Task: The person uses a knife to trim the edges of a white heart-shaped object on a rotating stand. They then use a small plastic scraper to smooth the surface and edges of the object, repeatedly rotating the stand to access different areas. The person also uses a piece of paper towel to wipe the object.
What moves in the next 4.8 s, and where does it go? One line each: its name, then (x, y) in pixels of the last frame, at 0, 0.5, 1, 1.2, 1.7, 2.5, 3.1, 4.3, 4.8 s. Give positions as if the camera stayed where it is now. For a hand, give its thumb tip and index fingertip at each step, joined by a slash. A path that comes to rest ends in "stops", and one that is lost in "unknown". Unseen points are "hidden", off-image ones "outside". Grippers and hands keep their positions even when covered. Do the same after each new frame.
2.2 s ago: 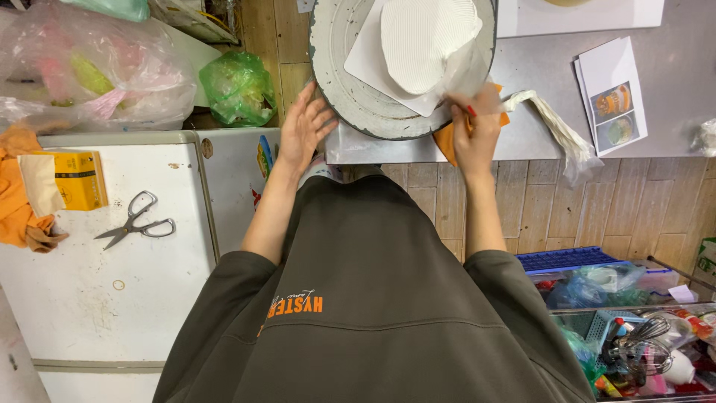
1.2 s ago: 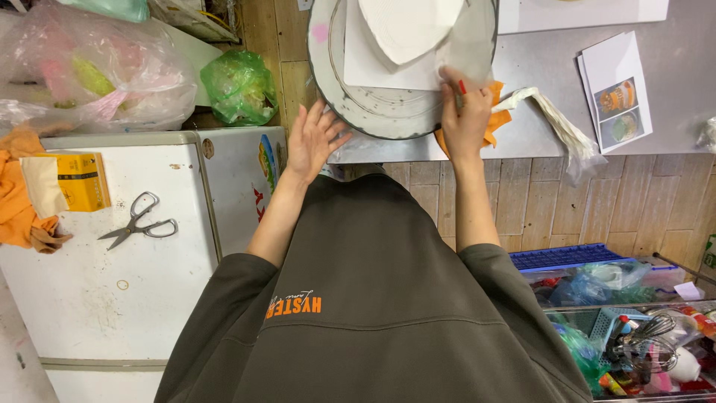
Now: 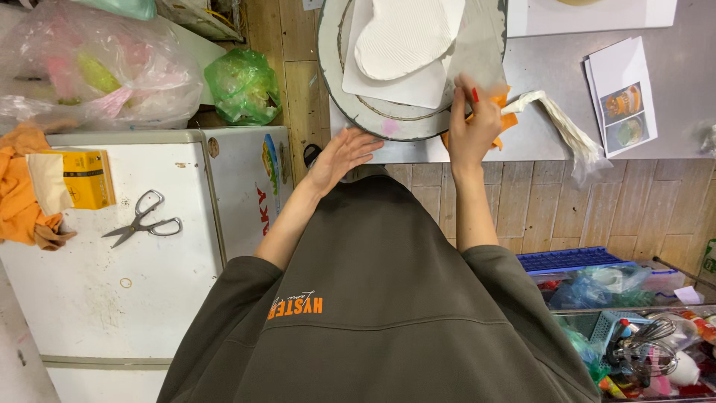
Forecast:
white heart-shaped cake on square board: (403, 30) (406, 32) (407, 32) (406, 36) (404, 46) (428, 44) (430, 41) (421, 27) (395, 21)
clear plastic scraper sheet: (475, 58) (446, 74) (479, 56) (460, 68) (486, 78) (497, 68) (481, 67) (486, 63) (443, 98)
left hand: (341, 130)/(370, 133) (326, 117)/(353, 110) (324, 118)/(353, 110) (340, 128)/(365, 125) (293, 87)/(312, 72) (325, 111)/(353, 108) (320, 113)/(344, 112) (330, 116)/(360, 114) (326, 119)/(363, 117)
right hand: (461, 89)/(463, 77) (431, 108)/(433, 96) (462, 93)/(467, 77) (442, 99)/(444, 85) (471, 103)/(473, 92) (468, 101)/(473, 87) (465, 102)/(463, 88) (467, 89)/(467, 78) (451, 114)/(451, 103)

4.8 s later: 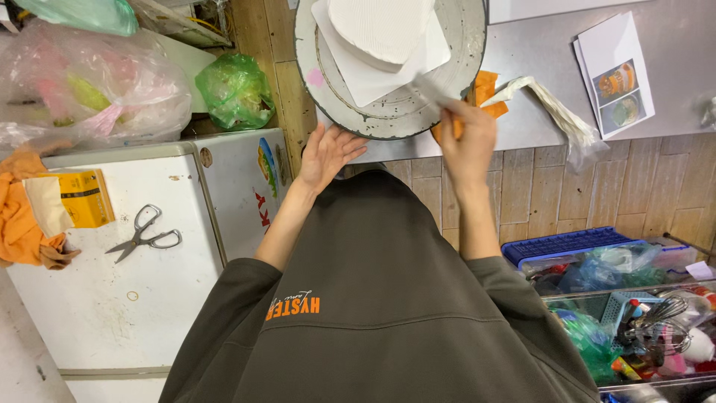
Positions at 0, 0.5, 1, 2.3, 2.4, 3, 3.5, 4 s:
round chipped cake turntable: (390, 49) (400, 51) (398, 54) (406, 54) (406, 54) (394, 46) stops
white heart-shaped cake on square board: (381, 19) (395, 23) (395, 23) (397, 39) (397, 38) (391, 40) (410, 36) (410, 34)
clear plastic scraper sheet: (434, 94) (456, 71) (457, 61) (472, 52) (467, 51) (461, 80) (487, 63) (468, 53)
left hand: (319, 122)/(357, 118) (320, 123)/(356, 117) (315, 125)/(352, 118) (329, 128)/(357, 123) (324, 125)/(350, 117) (298, 106)/(319, 98) (308, 113)/(339, 106) (298, 115)/(321, 105)
right hand: (443, 110)/(443, 99) (440, 80)/(443, 77) (445, 64)/(447, 62) (451, 80)/(453, 75) (444, 82)/(446, 78) (435, 107)/(437, 103) (451, 89)/(454, 84) (447, 84)/(447, 79)

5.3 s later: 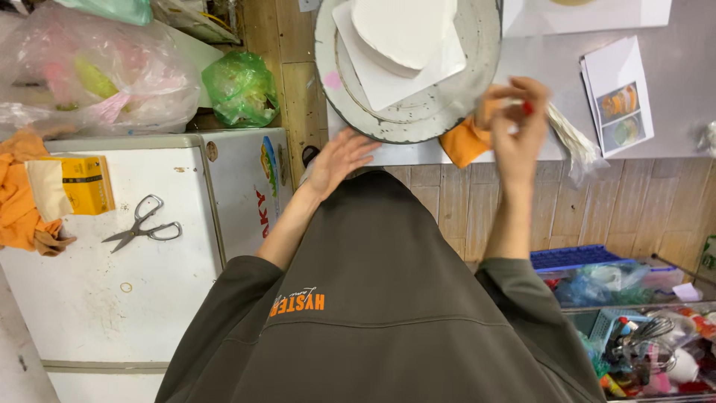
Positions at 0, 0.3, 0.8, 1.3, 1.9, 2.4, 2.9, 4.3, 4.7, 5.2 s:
round chipped cake turntable: (407, 53) (408, 56) (400, 25) (386, 15) (394, 23) (394, 20) (397, 28) (397, 24) stops
white heart-shaped cake on square board: (403, 25) (402, 28) (398, 24) (386, 20) (395, 33) (396, 37) (406, 44) (426, 41) (426, 30) (423, 13)
clear plastic scraper sheet: (487, 95) (466, 96) (397, 45) (413, 24) (384, 25) (371, 31) (403, 45) (396, 22) (414, 28) (427, 31)
left hand: (339, 136)/(365, 131) (347, 141)/(367, 137) (287, 63)/(310, 63) (280, 58)/(310, 63) (289, 66)/(313, 75) (298, 60)/(320, 70) (291, 43)/(310, 47) (302, 59)/(322, 66) (313, 74)/(326, 78) (283, 46)/(301, 43)
right hand: (495, 109)/(509, 86) (507, 71)/(528, 48) (402, 1)/outside outside outside (386, 2)/outside (425, 20)/(438, 12) outside (440, 2)/outside (459, 4)/outside

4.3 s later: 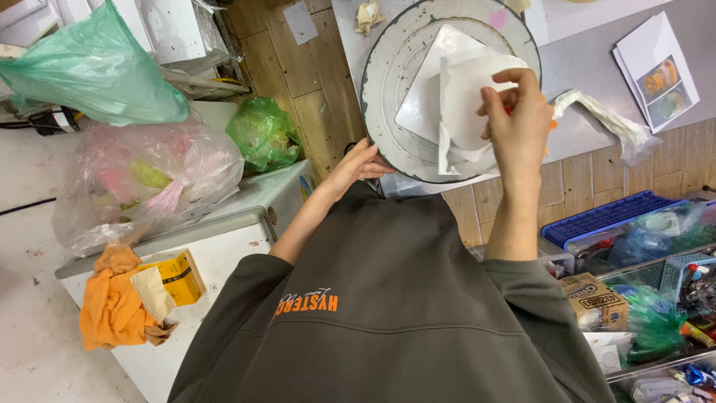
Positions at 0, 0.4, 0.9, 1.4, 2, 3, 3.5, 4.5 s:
white heart-shaped cake on square board: (483, 98) (483, 91) (478, 78) (471, 76) (464, 77) (453, 83) stops
clear plastic scraper sheet: (470, 116) (489, 119) (501, 116) (499, 109) (489, 110) (442, 126) (472, 130) (446, 151)
left hand: (372, 145)/(382, 135) (386, 157)/(389, 145) (355, 140)/(361, 123) (354, 137)/(358, 120) (342, 132)/(347, 112) (360, 136)/(363, 118) (360, 142)/(362, 125) (374, 150)/(384, 151)
right hand: (487, 93)/(496, 84) (512, 95)/(524, 86) (530, 91)/(546, 81) (520, 83)/(532, 74) (508, 87)/(517, 77) (452, 104)/(460, 94) (492, 109)/(502, 98) (458, 131)/(467, 123)

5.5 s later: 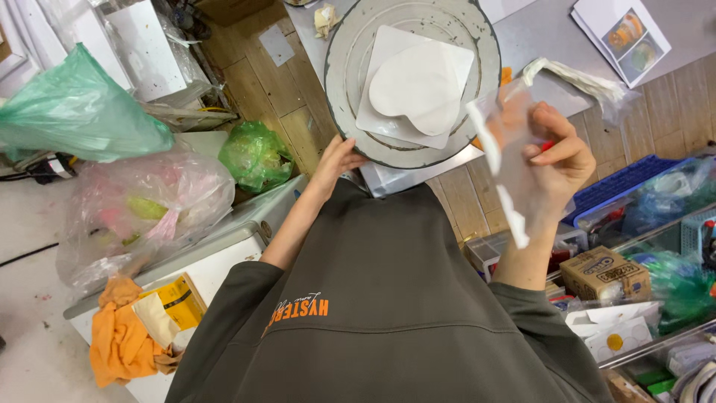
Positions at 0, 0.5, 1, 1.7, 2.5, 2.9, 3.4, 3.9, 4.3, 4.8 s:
round chipped cake turntable: (413, 78) (407, 69) (400, 56) (404, 53) (397, 58) (403, 58) (409, 61) (408, 60) (413, 66) (413, 66)
white heart-shaped cake on square board: (418, 90) (417, 77) (421, 56) (435, 33) (437, 41) (450, 33) (462, 37) (467, 42) (475, 56) (475, 56)
clear plastic scraper sheet: (517, 162) (641, 92) (633, 74) (614, 63) (613, 77) (594, 71) (605, 68) (571, 67) (528, 78) (527, 82)
left hand: (352, 140)/(360, 137) (373, 135)/(374, 135) (418, 133)/(405, 121) (358, 97)/(356, 69) (346, 77)/(353, 65) (385, 103)/(387, 98) (440, 149)/(419, 108) (440, 148)/(442, 124) (442, 146)/(443, 124) (435, 144)/(441, 126)
right hand: (531, 145)/(541, 156) (639, 117)/(636, 114) (631, 97)/(629, 95) (623, 80)/(614, 79) (623, 91)/(614, 90) (599, 84)/(591, 78) (590, 88)/(594, 70) (576, 82)/(574, 66) (541, 90)/(538, 81) (534, 95)/(532, 82)

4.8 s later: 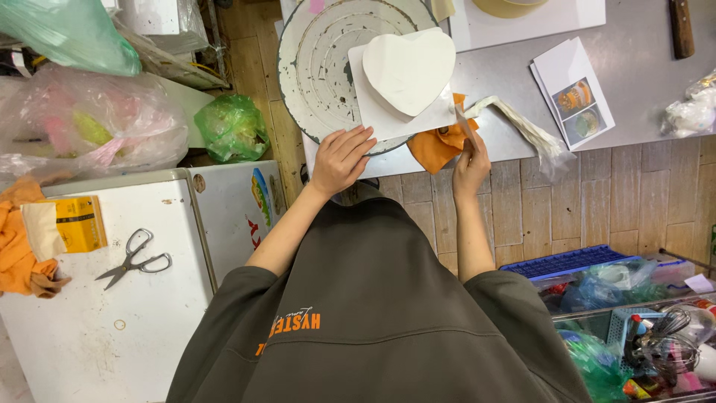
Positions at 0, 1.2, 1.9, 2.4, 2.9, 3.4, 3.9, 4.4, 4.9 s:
white heart-shaped cake on square board: (409, 71) (409, 71) (409, 71) (409, 71) (409, 71) (409, 71) (409, 71) (409, 71) (396, 94)
clear plastic scraper sheet: (465, 125) (509, 120) (485, 129) (442, 127) (475, 138) (484, 139) (481, 141) (519, 147) (435, 62)
left hand: (365, 154)/(373, 137) (361, 152)/(370, 139) (360, 151)/(369, 138) (359, 152)/(367, 139) (352, 155)/(361, 143) (348, 158)/(357, 145) (348, 156)/(358, 145) (350, 159)/(357, 147) (332, 138)/(329, 127)
right hand: (469, 140)/(469, 126) (507, 133)/(520, 124) (481, 143)/(492, 137) (454, 141)/(458, 135) (482, 148)/(479, 136) (503, 112)/(503, 109) (485, 120)/(482, 116) (527, 123)/(526, 120) (470, 62)/(459, 56)

